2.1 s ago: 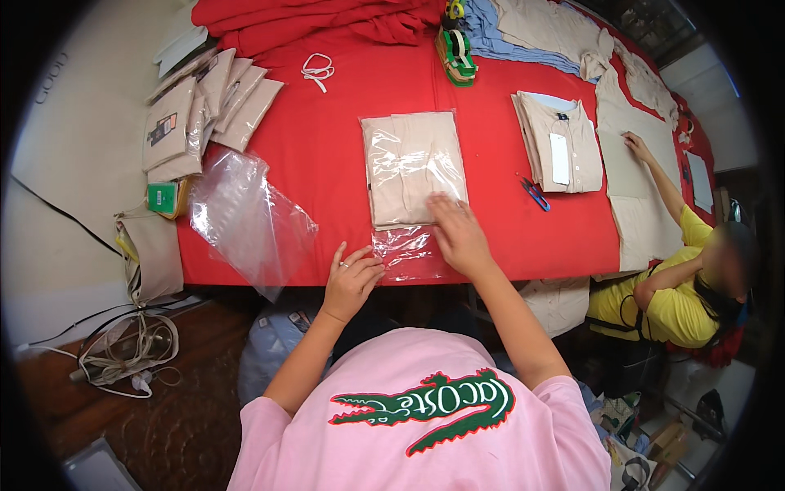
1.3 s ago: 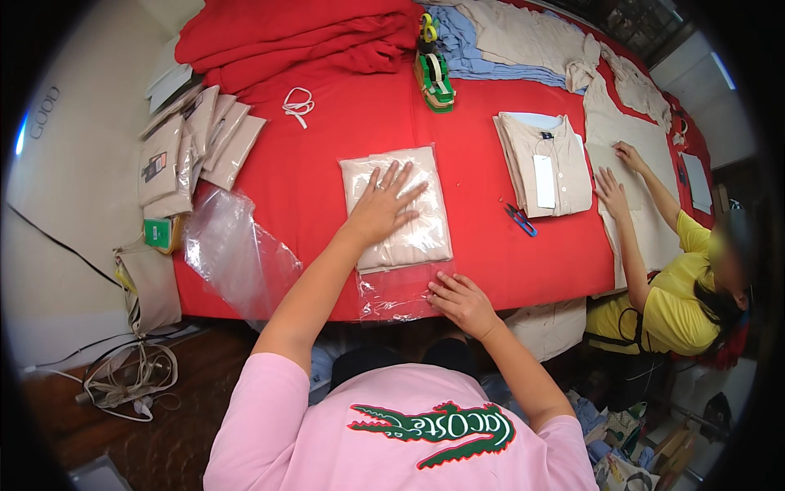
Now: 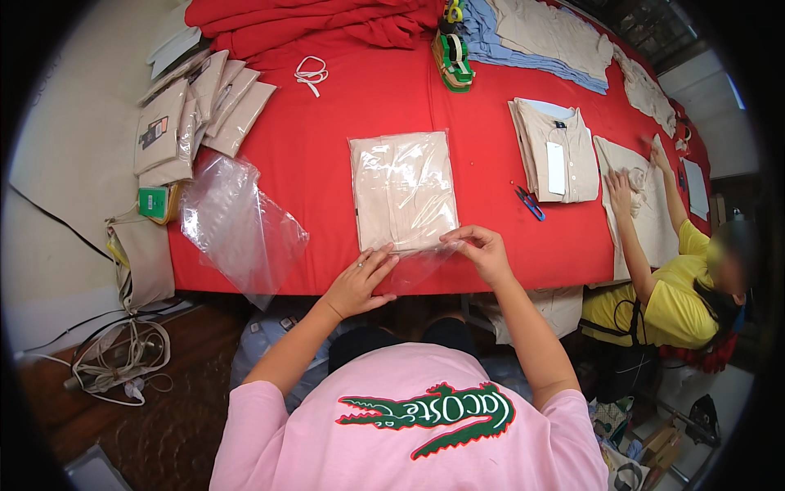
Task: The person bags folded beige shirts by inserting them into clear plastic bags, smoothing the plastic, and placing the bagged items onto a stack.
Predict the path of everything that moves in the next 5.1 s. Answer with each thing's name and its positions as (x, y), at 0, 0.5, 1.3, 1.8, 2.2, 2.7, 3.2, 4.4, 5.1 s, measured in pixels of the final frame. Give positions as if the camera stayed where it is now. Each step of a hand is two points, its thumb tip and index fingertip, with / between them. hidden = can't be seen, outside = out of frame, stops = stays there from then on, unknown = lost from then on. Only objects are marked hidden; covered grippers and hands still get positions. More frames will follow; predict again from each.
bagged beige shirt: (402, 194) (401, 189) (401, 187) (400, 178) (401, 177) (407, 187) (394, 206) (261, 144) (162, 98)
left hand: (390, 295)/(397, 255) (383, 260)/(383, 248) (365, 218)/(357, 212) (401, 194)/(397, 163) (399, 198)/(396, 166) (363, 233)/(340, 215) (352, 230)/(333, 227) (232, 171)/(241, 163) (202, 116)/(184, 123)
right hand: (452, 242)/(448, 240) (458, 213)/(452, 213) (447, 191)/(465, 189) (410, 191)/(420, 159) (411, 196)/(419, 164) (436, 242)/(431, 199) (432, 255)/(422, 222) (465, 172)/(465, 173) (426, 223)/(431, 213)

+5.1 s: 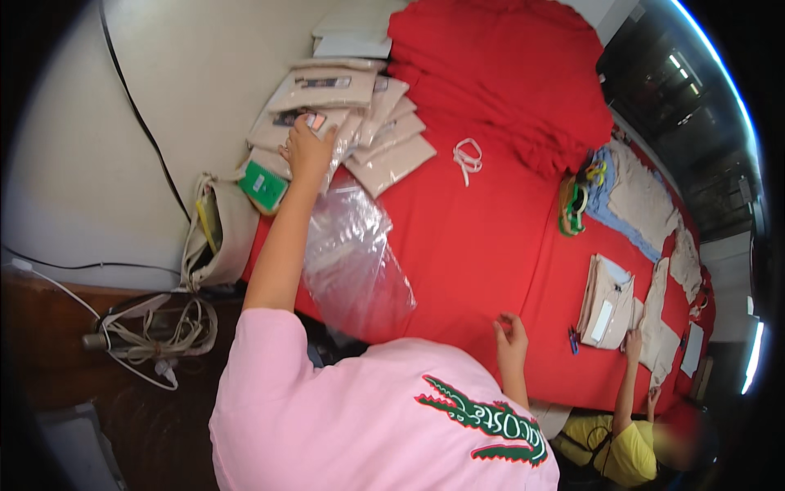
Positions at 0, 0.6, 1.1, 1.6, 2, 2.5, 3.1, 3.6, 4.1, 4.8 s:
folded beige shirt with tag: (608, 303) (608, 303) (608, 303) (608, 303) (608, 303) (608, 303) (608, 303) (612, 305) (556, 311) (503, 343)
clear plastic bag: hidden (331, 254) (335, 225) (413, 185) (444, 200) (614, 258) (527, 453) (517, 451) (537, 439) (578, 393)
pile of clear plastic bags: (353, 258) (327, 249) (329, 261) (349, 247) (345, 270) (312, 269) (343, 266) stops
left hand: (335, 128)/(308, 120) (351, 306)/(355, 295) (328, 250)/(293, 233) (342, 241)/(313, 210) (345, 267)/(340, 226) (292, 237)/(284, 221) (550, 330)/(550, 338) (583, 290)/(577, 283) (512, 291)/(508, 266) (450, 322)/(443, 304)
right hand: (496, 324)/(501, 316) (378, 324)/(365, 288) (380, 172)/(374, 197) (480, 168)/(468, 178) (535, 170)/(522, 179) (629, 332)/(633, 323) (554, 450)/(552, 448) (526, 455)/(523, 453) (551, 433)/(546, 431) (601, 386)/(595, 381)

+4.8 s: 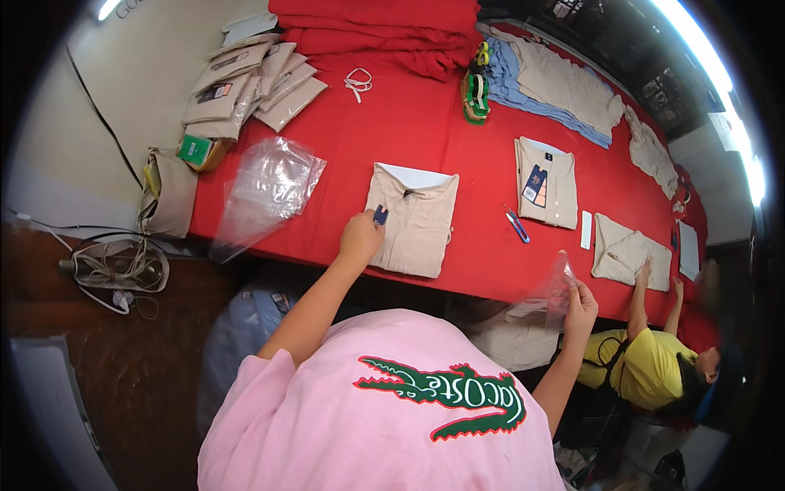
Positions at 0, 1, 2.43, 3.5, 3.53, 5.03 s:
folded beige shirt with tag: (411, 221) (406, 219) (393, 225) stops
clear plastic bag: (546, 295) (422, 238) (399, 293) (427, 310) (429, 311) (386, 294)
left hand: (380, 232)/(372, 217) (402, 164)/(409, 175) (385, 259)/(372, 269) (419, 326)/(432, 300) (413, 328)/(424, 307) (348, 269)/(348, 265)
right hand: (572, 281)/(564, 278) (388, 301)/(382, 279) (434, 273)/(430, 277) (437, 308)/(441, 302) (437, 309)/(441, 303) (435, 279)/(439, 275)

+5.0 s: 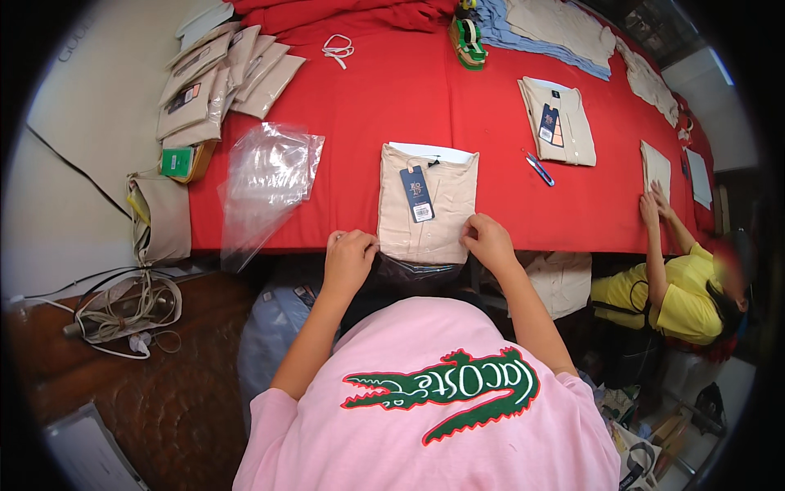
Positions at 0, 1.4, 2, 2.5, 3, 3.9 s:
folded beige shirt with tag: (427, 204) (435, 188) (435, 165) (425, 158) (426, 147) (430, 164)
clear plastic bag: (420, 265) (423, 245) (425, 227) (426, 228) (427, 226) (427, 216)
left hand: (373, 246)/(372, 242) (385, 207)/(382, 200) (386, 200)/(386, 192) (392, 220)/(388, 215) (393, 213)/(386, 207) (400, 198)/(392, 195)
right hand: (467, 238)/(470, 234) (474, 235)/(480, 231) (473, 190)/(476, 187) (419, 183)/(413, 180) (439, 153)/(433, 148) (468, 209)/(470, 205)

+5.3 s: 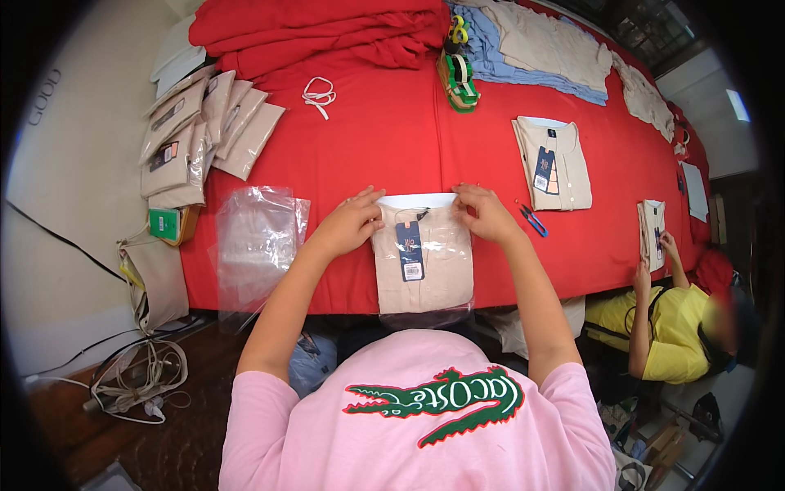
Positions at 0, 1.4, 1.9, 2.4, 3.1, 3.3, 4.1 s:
folded beige shirt with tag: (422, 254) (419, 253) (421, 255) (418, 207) (397, 209) stops
clear plastic bag: (423, 265) (420, 272) (422, 265) (420, 212) (399, 231) (398, 227) (400, 223)
left hand: (381, 225)/(372, 226) (391, 225)/(387, 219) (387, 195)/(380, 199) (358, 160)/(353, 162) (360, 307)/(356, 298) (385, 252)/(379, 230) (394, 274)/(394, 253)
right hand: (456, 217)/(454, 208) (438, 229)/(432, 217) (447, 204)/(450, 202) (509, 161)/(506, 156) (471, 298)/(470, 292) (444, 236)/(439, 219) (419, 304)/(428, 272)

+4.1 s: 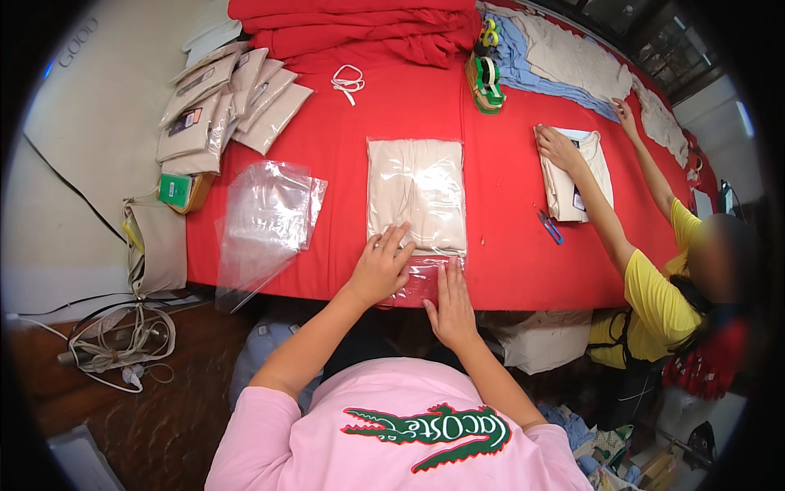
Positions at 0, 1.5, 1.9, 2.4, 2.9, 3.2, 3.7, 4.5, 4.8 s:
folded beige shirt with tag: (416, 196) (425, 214) (421, 222) (428, 216) (428, 208) (429, 200) stops
clear plastic bag: (416, 215) (427, 231) (423, 237) (427, 230) (427, 222) (426, 220) (431, 220) (433, 200) (433, 200)
left hand: (405, 267)/(407, 245) (433, 198)/(437, 171) (434, 250)/(433, 214) (423, 250)/(428, 217) (426, 284)/(447, 250) (431, 258)/(450, 235) (400, 315)/(414, 273) (391, 208)/(390, 216) (418, 208)/(422, 181)
right hand: (427, 301)/(440, 267) (422, 295)/(437, 264) (439, 228)/(448, 194) (431, 203)/(445, 176) (442, 326)/(442, 298) (435, 327)/(435, 301) (464, 316)/(458, 287) (473, 218)/(475, 222) (456, 220)/(466, 193)

